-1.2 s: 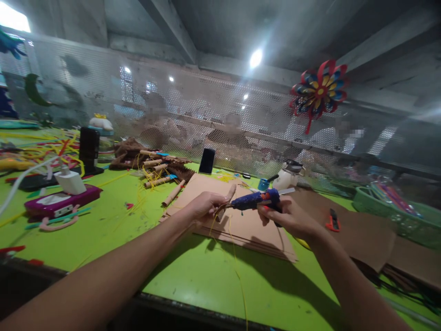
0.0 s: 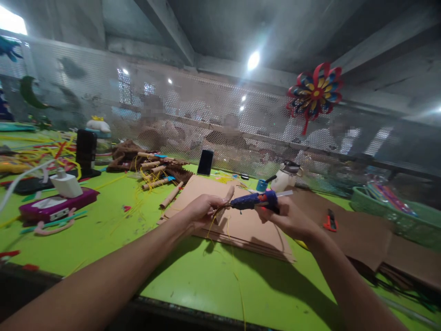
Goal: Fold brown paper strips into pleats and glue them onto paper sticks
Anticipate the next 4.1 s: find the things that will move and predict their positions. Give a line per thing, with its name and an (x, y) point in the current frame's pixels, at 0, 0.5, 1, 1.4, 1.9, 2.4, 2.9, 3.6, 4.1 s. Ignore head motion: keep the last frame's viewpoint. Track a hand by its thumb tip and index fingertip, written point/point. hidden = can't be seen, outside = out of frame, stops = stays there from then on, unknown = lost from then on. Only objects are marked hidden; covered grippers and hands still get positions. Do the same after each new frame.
blue hot glue gun: (254, 200) (275, 181) (243, 192) (245, 197) stops
left hand: (229, 203)/(231, 203) (222, 197)/(222, 201) (225, 201)/(226, 203) (229, 202)/(226, 203) (230, 200)/(227, 201) (231, 200)/(225, 205) (232, 197)/(230, 198) (234, 203)/(228, 205) (233, 201)/(227, 206)
right hand: (259, 211)/(264, 220) (273, 190)/(272, 198) (248, 200)/(248, 191) (227, 207)/(229, 212) (223, 216)/(229, 225) (221, 218)/(226, 225) (222, 216)/(226, 226) (226, 209)/(227, 226) (227, 213)/(229, 227)

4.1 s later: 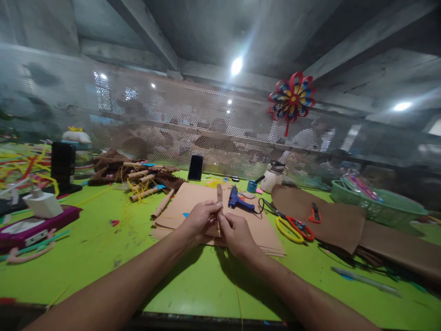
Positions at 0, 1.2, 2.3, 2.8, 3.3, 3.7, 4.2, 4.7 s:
pleated brown paper fan with paper stick and yellow string: (220, 204) (217, 202) (214, 211) (218, 201) (218, 195) (218, 195) (232, 205) (221, 219)
left hand: (226, 205)/(220, 211) (222, 201)/(219, 205) (216, 187)/(215, 194) (215, 189)/(221, 195) (224, 199)/(228, 198) (222, 199)/(226, 202) (227, 214)/(236, 221) (224, 204)/(230, 223)
right hand: (220, 217)/(223, 231) (218, 218)/(218, 229) (215, 234)/(216, 243) (219, 227)/(220, 235) (222, 219)/(222, 227) (225, 212)/(231, 225) (247, 205)/(241, 181) (241, 217)/(237, 216)

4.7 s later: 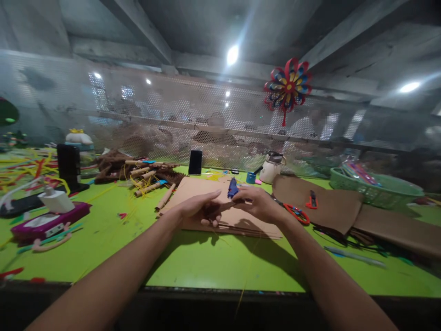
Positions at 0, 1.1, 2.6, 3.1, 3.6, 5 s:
pleated brown paper fan with paper stick and yellow string: (218, 208) (234, 190) (217, 193) (233, 183) (227, 189) (214, 186)
left hand: (220, 194)/(226, 210) (210, 183)/(209, 193) (191, 167)/(187, 180) (169, 165)/(165, 171) (165, 153)/(162, 149) (219, 179)/(219, 181)
right hand: (237, 205)/(233, 204) (253, 193)/(250, 191) (235, 199)/(236, 203) (252, 191)/(253, 197) (245, 194)/(242, 194) unknown

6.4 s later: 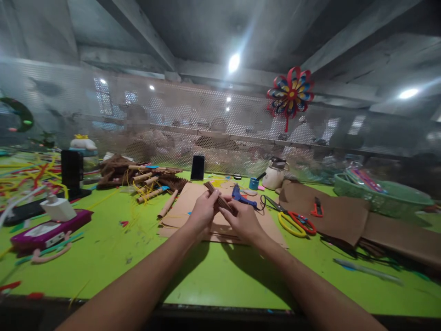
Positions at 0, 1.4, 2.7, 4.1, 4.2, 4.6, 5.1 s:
pleated brown paper fan with paper stick and yellow string: (217, 197) (224, 199) (222, 202) (222, 209) (220, 214) (209, 225) (222, 208)
left hand: (220, 191)/(220, 193) (228, 192)/(226, 193) (226, 193)/(228, 196) (228, 203)/(229, 204) (228, 214)/(228, 216) (229, 221)/(228, 224) (231, 209)/(235, 210)
right hand: (223, 210)/(223, 210) (231, 204)/(225, 203) (227, 207)/(231, 211) (234, 216)/(229, 218) (231, 219)/(227, 220) (230, 217)/(227, 217) (244, 203)/(239, 196)

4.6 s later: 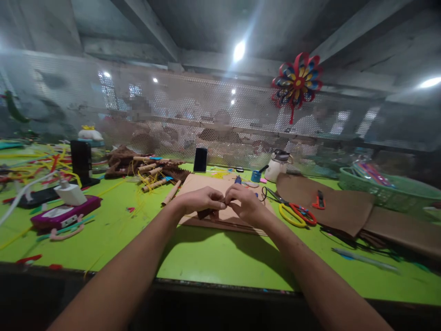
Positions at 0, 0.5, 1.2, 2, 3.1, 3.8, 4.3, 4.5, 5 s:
pleated brown paper fan with paper stick and yellow string: (209, 212) (221, 196) (223, 201) (226, 204) (225, 213) (220, 191) (224, 184) (226, 178) (224, 177)
left hand: (228, 208)/(227, 211) (230, 198)/(234, 199) (236, 196)/(237, 196) (236, 195)/(240, 197) (231, 214)/(227, 225) (211, 173)/(212, 175) (214, 174)/(215, 177) (223, 182)/(221, 191) (231, 188)/(230, 195)
right hand: (229, 205)/(226, 206) (244, 192)/(239, 185) (233, 188)/(234, 196) (231, 195)/(229, 195) (234, 213)/(228, 212) (235, 198)/(233, 198) (237, 193)/(237, 194) (238, 190)/(238, 191) (235, 190)/(237, 192)

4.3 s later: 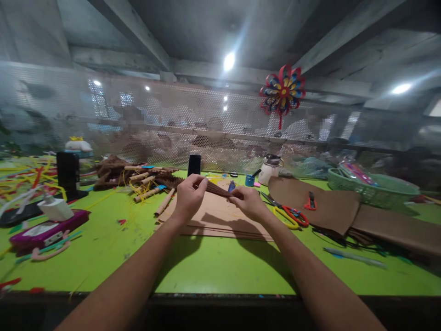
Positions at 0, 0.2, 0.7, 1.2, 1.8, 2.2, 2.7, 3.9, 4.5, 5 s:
pleated brown paper fan with paper stick and yellow string: (218, 190) (220, 184) (218, 184) (220, 189) (221, 194) (227, 197) (224, 199) (185, 169) (178, 178) (188, 185)
left hand: (207, 181)/(208, 184) (216, 189)/(215, 198) (225, 195)/(224, 201) (226, 195)/(229, 200) (226, 195)/(227, 199) (232, 201)/(235, 206) (230, 200)/(229, 208) (189, 174)/(193, 176) (185, 184)/(186, 185) (192, 191)/(194, 191)
right hand: (231, 199)/(231, 200) (232, 196)/(232, 197) (229, 196)/(231, 198) (217, 201)/(219, 206) (227, 193)/(229, 197) (233, 187)/(231, 190) (232, 190)/(235, 189) (225, 166)/(227, 176) unknown

